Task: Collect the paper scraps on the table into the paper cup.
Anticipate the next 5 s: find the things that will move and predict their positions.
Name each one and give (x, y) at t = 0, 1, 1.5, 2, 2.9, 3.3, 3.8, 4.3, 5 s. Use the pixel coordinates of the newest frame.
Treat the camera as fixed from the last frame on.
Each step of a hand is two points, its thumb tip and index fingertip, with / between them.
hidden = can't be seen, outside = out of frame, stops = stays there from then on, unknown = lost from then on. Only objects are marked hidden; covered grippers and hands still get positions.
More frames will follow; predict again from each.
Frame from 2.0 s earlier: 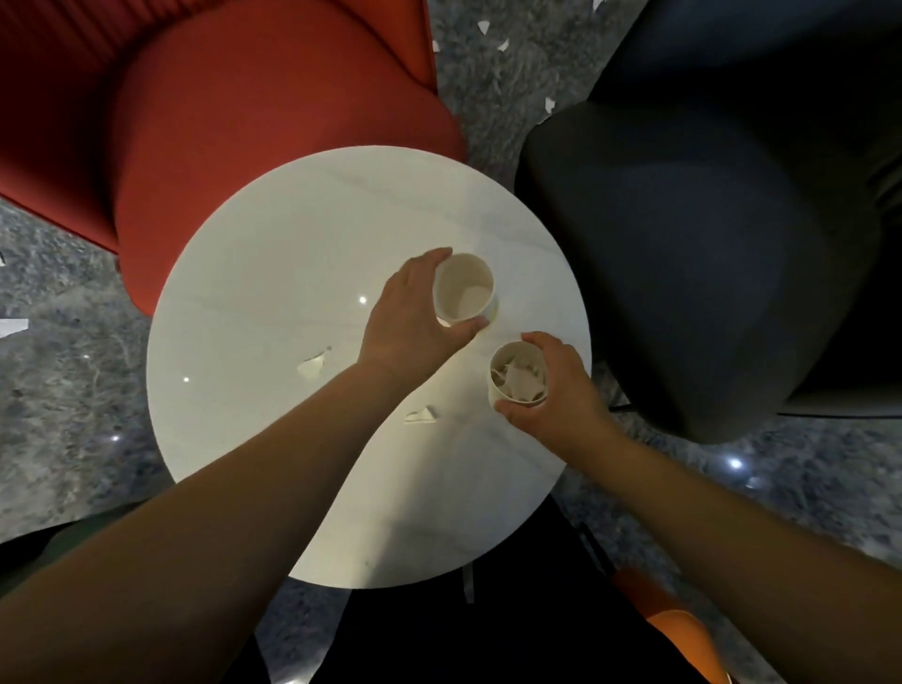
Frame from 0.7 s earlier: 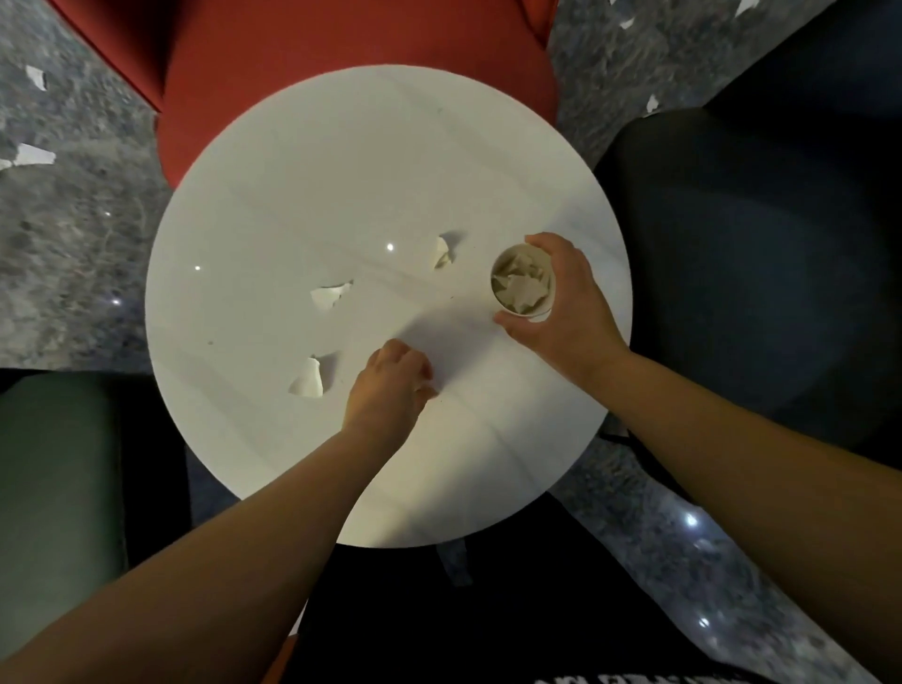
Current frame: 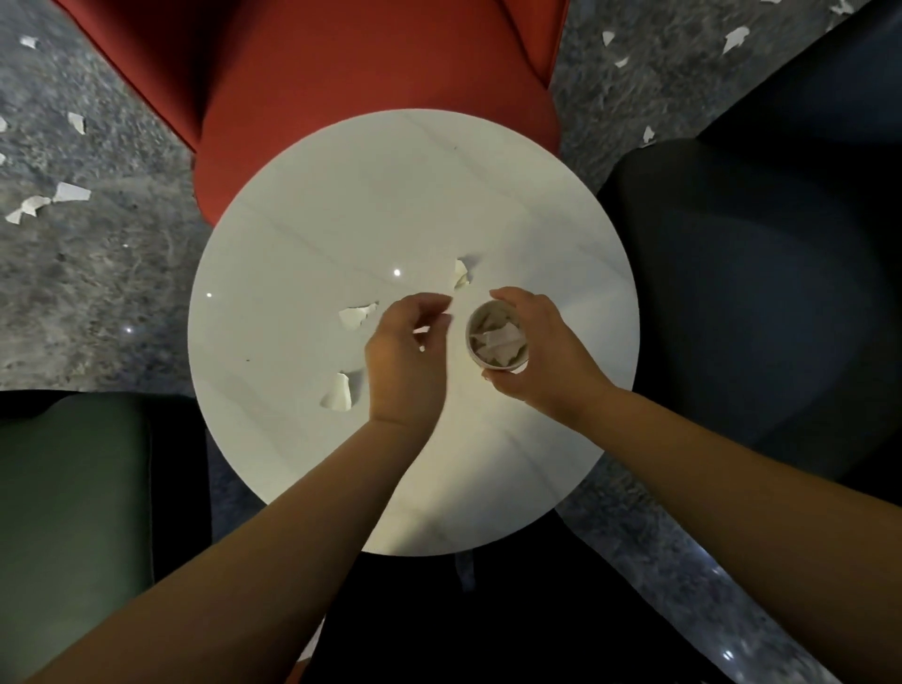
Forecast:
paper cup filled with scraps: (498, 337) (428, 351) (414, 345) (425, 337) (502, 334) (531, 336) (557, 326) (535, 330) (201, 415)
white paper scrap: (337, 394) (340, 330) hidden hidden hidden hidden hidden hidden hidden
left hand: (440, 316)/(448, 303) (338, 334)/(329, 336) (379, 330)/(378, 334) (315, 307)/(324, 293) (457, 282)/(452, 265) (457, 270)/(454, 281) (564, 309)/(562, 310) (525, 349)/(526, 321) (112, 494)/(79, 451)
right hand: (484, 374)/(494, 295) (408, 388)/(431, 312) (380, 373)/(405, 324) (400, 374)/(428, 306) (470, 364)/(507, 304) (500, 366)/(537, 306) (516, 353)/(542, 302) (501, 366)/(519, 303) (189, 479)/(190, 370)

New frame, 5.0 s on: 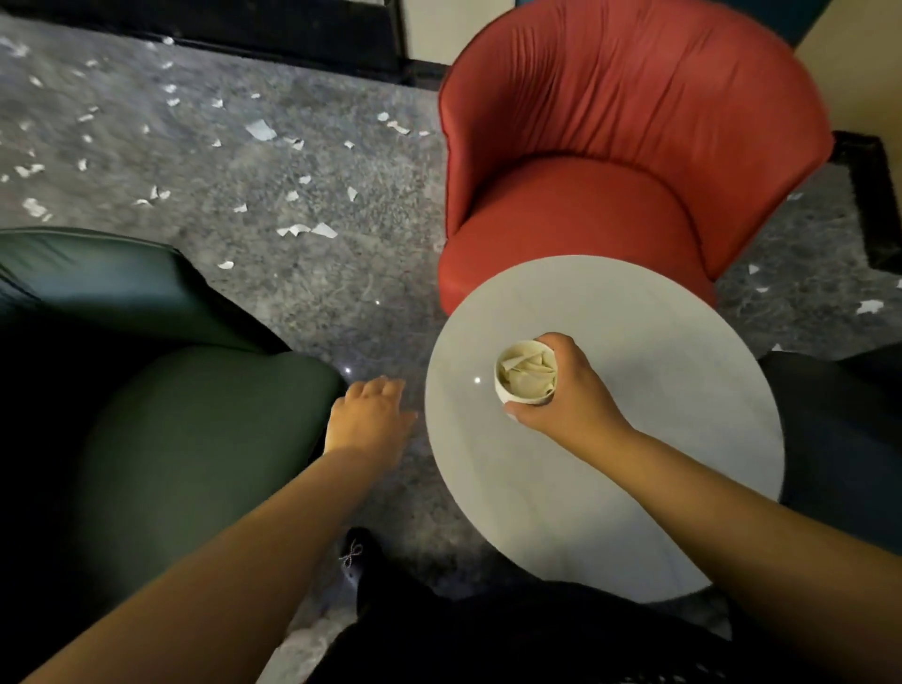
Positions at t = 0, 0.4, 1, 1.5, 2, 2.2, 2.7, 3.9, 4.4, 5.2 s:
paper cup filled with scraps: (526, 374) (335, 338) (192, 266) (184, 193) (208, 81) (207, 72) (98, 19) outside outside outside
left hand: (414, 405)/(398, 373) (230, 390)/(226, 352) (91, 323)/(77, 283) (108, 236)/(88, 202) (158, 152)/(135, 141) (154, 139)/(134, 130) (60, 87)/(42, 81) outside outside outside
right hand: (500, 407)/(529, 347) (309, 368)/(348, 312) (170, 296)/(202, 237) (165, 215)/(186, 172) (203, 101)/(203, 67) (204, 92)/(201, 59) (97, 36)/(92, 8) outside outside outside

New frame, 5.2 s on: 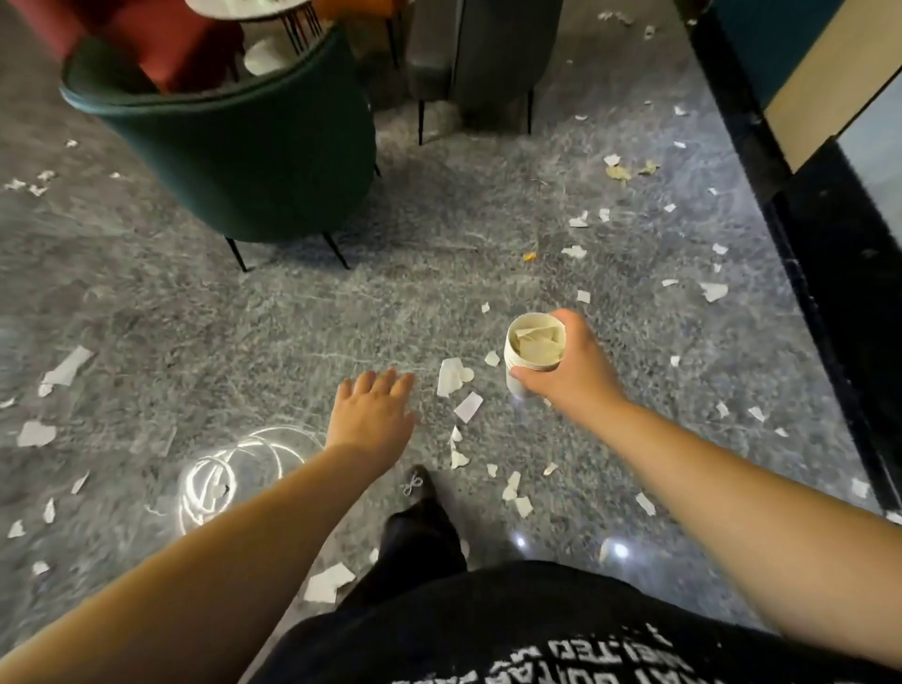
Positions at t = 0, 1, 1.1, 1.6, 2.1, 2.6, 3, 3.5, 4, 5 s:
paper cup filled with scraps: (536, 347) (508, 65) (512, 41) outside outside outside outside outside outside outside
left hand: (413, 407)/(407, 367) (439, 101)/(438, 84) (444, 81)/(441, 65) (418, 27)/(411, 13) outside outside outside outside outside outside
right hand: (511, 370)/(544, 320) (493, 77)/(515, 50) (498, 55)/(518, 27) outside outside outside outside outside outside outside

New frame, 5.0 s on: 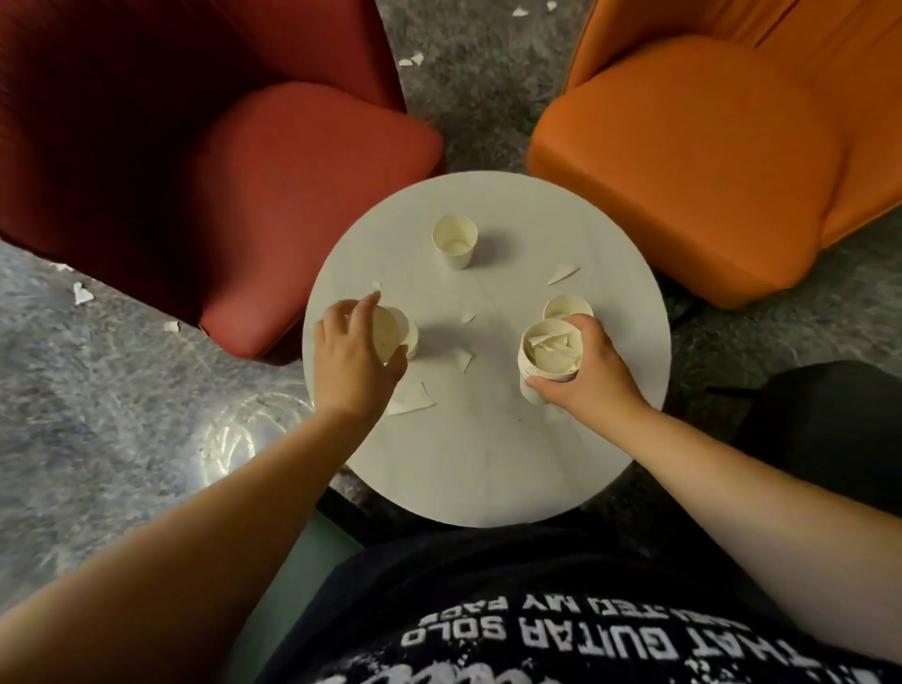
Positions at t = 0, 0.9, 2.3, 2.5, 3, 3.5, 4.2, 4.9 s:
paper cup filled with scraps: (551, 353) (562, 357) (656, 332) (649, 283) (565, 311) (562, 314) (564, 317) (570, 320)
white paper cup: (386, 333) (434, 223) hidden hidden hidden hidden hidden hidden
white paper cup: (407, 338) (448, 231) hidden hidden hidden hidden hidden hidden
long white paper scrap: (411, 402) (411, 402) hidden hidden (404, 398) (418, 377) hidden hidden
folded white paper scrap: (462, 358) (462, 358) (462, 358) (462, 358) (462, 358) (462, 358) (460, 354) (570, 308)
left hand: (399, 351)/(370, 293) (453, 239)/(427, 181) (544, 352)/(544, 282) (482, 343)/(470, 297) (409, 410)/(397, 378) (407, 386)/(403, 384) (453, 358)/(451, 355) (563, 313)/(567, 290)
right hand: (525, 381)/(559, 321) (526, 374)/(577, 334) (619, 352)/(668, 309) (610, 304)/(663, 258) (538, 334)/(577, 290) stops

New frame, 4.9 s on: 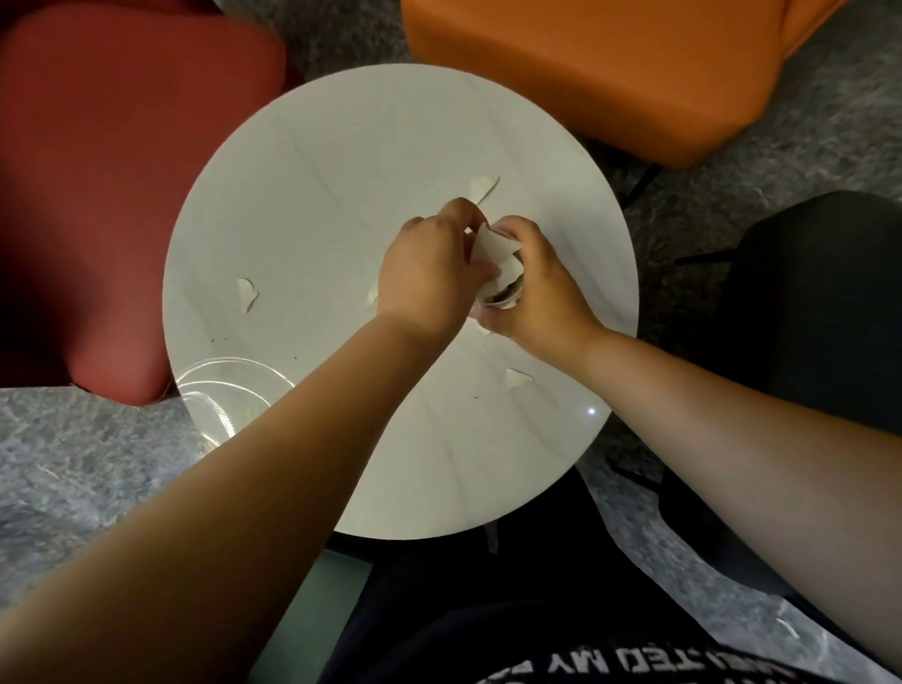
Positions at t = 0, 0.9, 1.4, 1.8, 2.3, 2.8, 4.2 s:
paper cup filled with scraps: (499, 268) (486, 272) (499, 276) (555, 263) (577, 269) (584, 288) (525, 272)
small white paper scrap: (372, 295) (372, 295) (372, 295) (372, 295) (372, 295) (372, 295) (454, 241)
left hand: (485, 264)/(482, 229) (486, 272)/(479, 254) (486, 253)/(472, 235) (435, 285)/(429, 263) (488, 329)/(483, 322) (523, 381)/(513, 375) (463, 246)/(448, 248)
right hand: (467, 305)/(490, 229) (465, 308)/(483, 241) (474, 314)/(496, 246) (524, 302)/(562, 227) (547, 305)/(584, 234) (554, 326)/(593, 251) (497, 313)/(528, 234)

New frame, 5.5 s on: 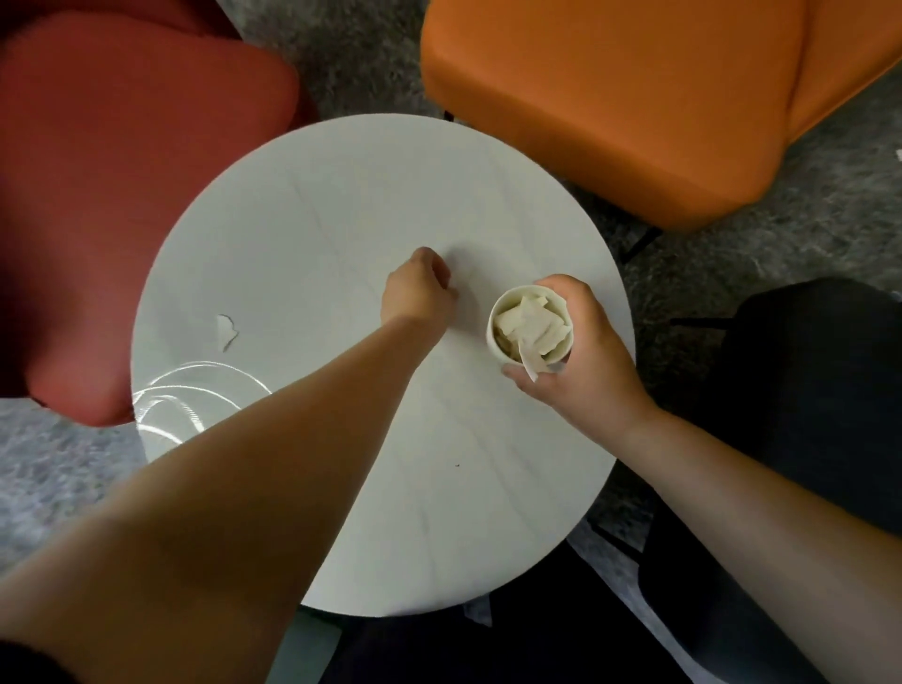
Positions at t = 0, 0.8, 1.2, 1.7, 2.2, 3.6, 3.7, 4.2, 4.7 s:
paper cup filled with scraps: (530, 327) (392, 346) (389, 349) (406, 368) (517, 371) (791, 87) (805, 14) outside outside
curled white paper scrap: (225, 331) (206, 325) (253, 322) hidden hidden hidden hidden hidden hidden
left hand: (441, 287)/(444, 277) (218, 326)/(205, 316) (261, 321)/(251, 324) (352, 356)/(383, 330) (330, 377)/(316, 336) (563, 266)/(509, 241) (596, 212)/(539, 197) (627, 84)/(566, 70) outside
right hand: (500, 372)/(532, 290) (370, 389)/(394, 307) (364, 391)/(391, 310) (365, 409)/(399, 319) (482, 417)/(527, 324) (768, 163)/(779, 23) (796, 92)/outside outside outside

